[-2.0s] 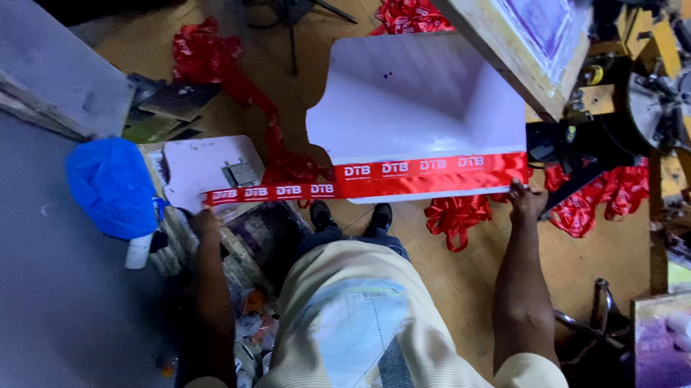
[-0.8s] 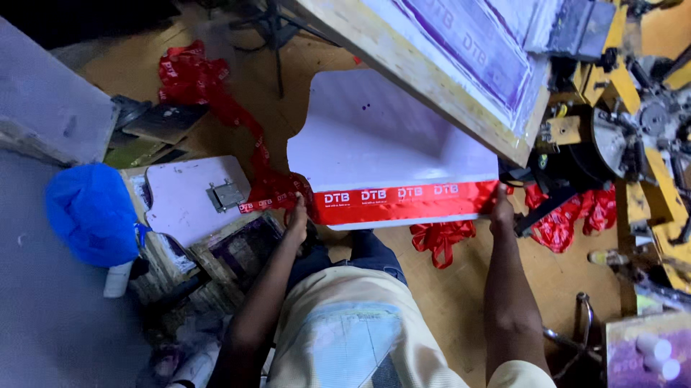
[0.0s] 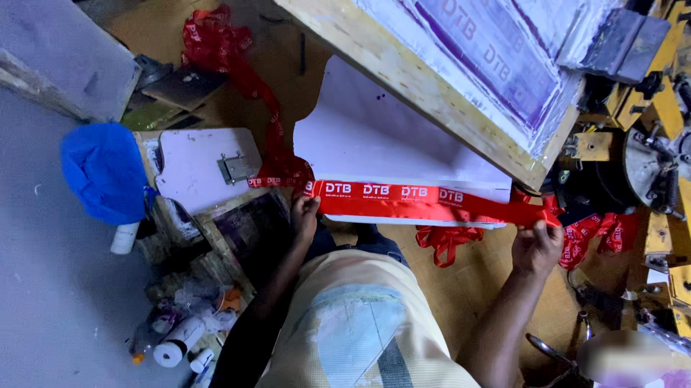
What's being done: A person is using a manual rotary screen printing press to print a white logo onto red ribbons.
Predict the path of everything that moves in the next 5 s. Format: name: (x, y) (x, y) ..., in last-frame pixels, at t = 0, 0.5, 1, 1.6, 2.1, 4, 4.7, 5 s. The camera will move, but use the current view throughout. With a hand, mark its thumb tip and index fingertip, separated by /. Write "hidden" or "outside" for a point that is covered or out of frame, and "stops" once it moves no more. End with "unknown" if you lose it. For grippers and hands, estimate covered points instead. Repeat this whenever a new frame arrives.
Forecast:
red satin ribbon with white logos: (394, 209) (394, 209) (394, 209) (394, 209) (394, 209) (411, 211) (388, 196) (388, 196)
red satin ribbon with white logos: (416, 195) (411, 214) (346, 198) (343, 198) (347, 197) (398, 187) stops
wooden-framed printing screen: (475, 52) (475, 52) (475, 52) (475, 52) (475, 52) (475, 52) (475, 52) (468, 13)
left hand: (317, 192)/(314, 196) (259, 185)/(259, 187) (171, 184)/(174, 180) (164, 186)/(163, 185) (168, 187)/(171, 185) (347, 213)/(353, 196) (320, 211)/(318, 220) (327, 208)/(322, 220)
right hand: (539, 219)/(544, 220) (599, 250)/(589, 233) (514, 203)/(517, 211) (507, 201)/(514, 216) (508, 198)/(515, 214) (356, 214)/(364, 202) (411, 189)/(431, 188) (454, 170)/(459, 164)

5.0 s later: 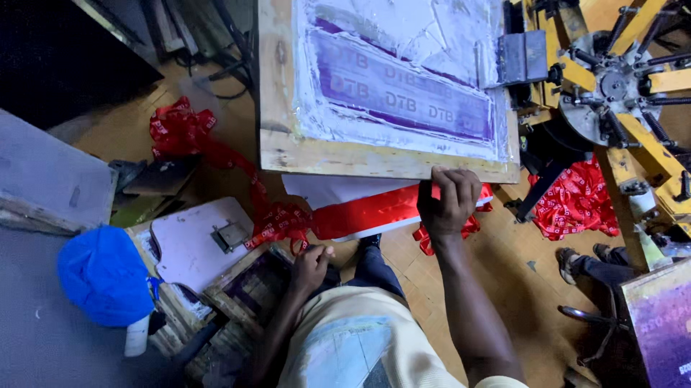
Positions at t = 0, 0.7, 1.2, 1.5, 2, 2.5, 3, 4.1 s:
wooden-framed printing screen: (394, 59) (378, 162) (366, 170) (368, 171) (372, 166) (365, 166) stops
small gray squeegee: (514, 58) (514, 58) (428, 148) (389, 133) (408, 114) (371, 114) (280, 130) (357, 148)
left hand: (331, 247)/(329, 259) (289, 251)/(293, 262) (293, 252)/(291, 251) (292, 244)/(298, 254) (296, 245)/(298, 250) (289, 244)/(292, 248) (290, 243)/(295, 256) (290, 244)/(299, 256)
right hand: (429, 178)/(432, 172) (457, 217)/(452, 219) (440, 143)/(455, 140) (409, 131)/(416, 125) (435, 119)/(438, 112) (398, 109)/(405, 109) (319, 130)/(321, 124) (401, 149)/(405, 137)

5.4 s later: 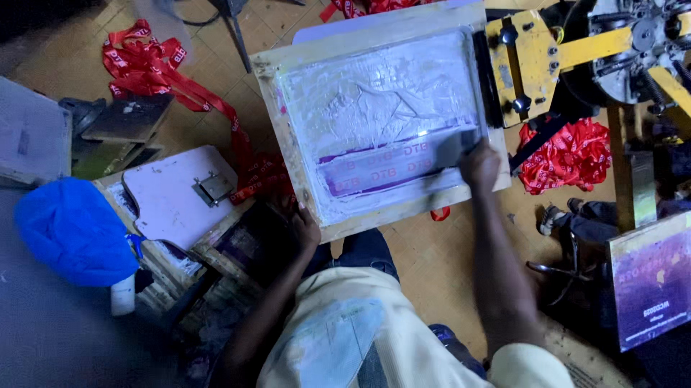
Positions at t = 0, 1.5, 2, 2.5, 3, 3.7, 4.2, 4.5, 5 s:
wooden-framed printing screen: (380, 121) (372, 122) (374, 119) (383, 120) (387, 127) (400, 123) (452, 136) (476, 144) (482, 70)
small gray squeegee: (462, 149) (411, 156) (310, 178) (331, 184) (483, 99) (607, 18) stops
left hand: (301, 201)/(299, 202) (297, 198)/(302, 207) (301, 202)/(306, 214) (302, 207)/(305, 206) (304, 205)/(308, 213) (302, 214)/(306, 239) (314, 191)/(320, 204) (333, 210)/(333, 210) (328, 201)/(332, 194)
right hand: (466, 154)/(475, 149) (427, 160)/(434, 160) (335, 195)/(341, 177) (349, 197)/(354, 179) (484, 100)/(492, 91) (396, 233)/(405, 225) (450, 213)/(448, 217) (478, 208)/(485, 205) (523, 167)/(531, 173)

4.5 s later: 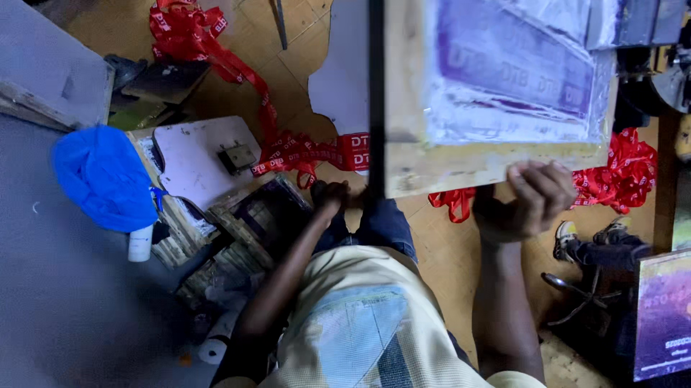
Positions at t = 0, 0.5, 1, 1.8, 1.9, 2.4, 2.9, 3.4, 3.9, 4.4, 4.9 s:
red satin ribbon with white logos: (355, 162) (355, 162) (441, 155) (444, 161) (455, 161) (433, 160) (396, 169) (399, 169) (410, 170) (436, 170) (488, 167)
wooden-framed printing screen: (502, 48) (526, 14) outside stops
left hand: (349, 187)/(348, 187) (345, 177)/(350, 171) (338, 173)/(336, 171) (349, 175)/(349, 179) (357, 173)/(358, 172) (255, 174)/(251, 171) (205, 189)/(202, 190) (202, 191)/(201, 193) (207, 192)/(207, 192) (263, 179)/(243, 181) (356, 192)/(357, 181)
right hand: (497, 173)/(505, 170) (554, 148)/(562, 155) (555, 154)/(557, 167) (547, 146)/(551, 147) (563, 147)/(571, 143) (593, 144)/(595, 153) (537, 153)/(541, 156) (534, 154)/(542, 161) (534, 151)/(544, 160) (521, 155)/(542, 157) (481, 174)/(488, 165)

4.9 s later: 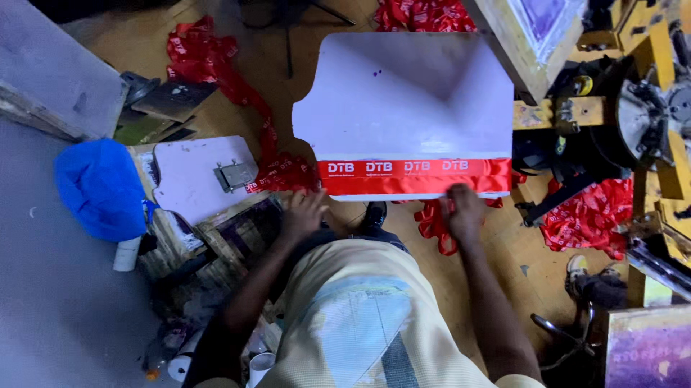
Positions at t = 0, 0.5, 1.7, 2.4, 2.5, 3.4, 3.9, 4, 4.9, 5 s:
red satin ribbon with white logos: (408, 167) (412, 165) (412, 168) (411, 173) (407, 167) (352, 172) stops
left hand: (320, 208)/(323, 197) (300, 158)/(311, 172) (320, 175)/(322, 179) (230, 168)/(226, 167) (209, 164)/(212, 167) (154, 173)/(155, 169) (170, 176)/(172, 173) (160, 181)/(170, 172) (178, 178)/(173, 175) (179, 181)/(174, 177)
right hand: (439, 199)/(448, 190) (518, 160)/(505, 171) (522, 173)/(524, 173) (611, 187)/(612, 182) (601, 179)/(605, 165) (522, 170)/(529, 172) (520, 166)/(527, 174) stops

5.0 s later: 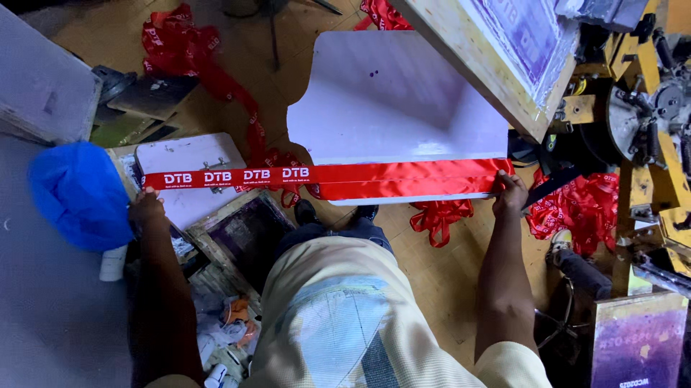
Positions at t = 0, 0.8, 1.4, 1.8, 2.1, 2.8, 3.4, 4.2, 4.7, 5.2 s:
red satin ribbon with white logos: (405, 189) (405, 189) (413, 184) (417, 180) (417, 180) hidden hidden hidden hidden hidden
red satin ribbon with white logos: (337, 174) (367, 172) (406, 170) (419, 165) (419, 165) hidden hidden hidden hidden hidden
wooden-framed printing screen: (513, 38) (513, 38) (513, 38) outside outside outside (425, 72) (383, 123) (373, 116) (365, 111)
small gray squeegee: (605, 12) (605, 12) (605, 12) (605, 12) (605, 12) (605, 12) (605, 12) (480, 138) (417, 162) (402, 164)
left hand: (150, 186)/(145, 182) (208, 175)/(196, 179) (316, 184)/(317, 172) (327, 193)/(329, 204) (309, 191)/(315, 204) (237, 165)/(256, 169) (270, 237)/(270, 236) (286, 203)/(284, 225) (281, 197)/(285, 217) (282, 196)/(287, 216)
right hand: (500, 168)/(506, 176) (476, 165)/(491, 172) (486, 165)/(488, 163) (465, 116)/(487, 109) (485, 116)/(487, 116) (487, 203)/(486, 198) (528, 183)/(519, 192) (471, 142)/(479, 139) (426, 185)/(426, 175) (415, 177)/(420, 177)

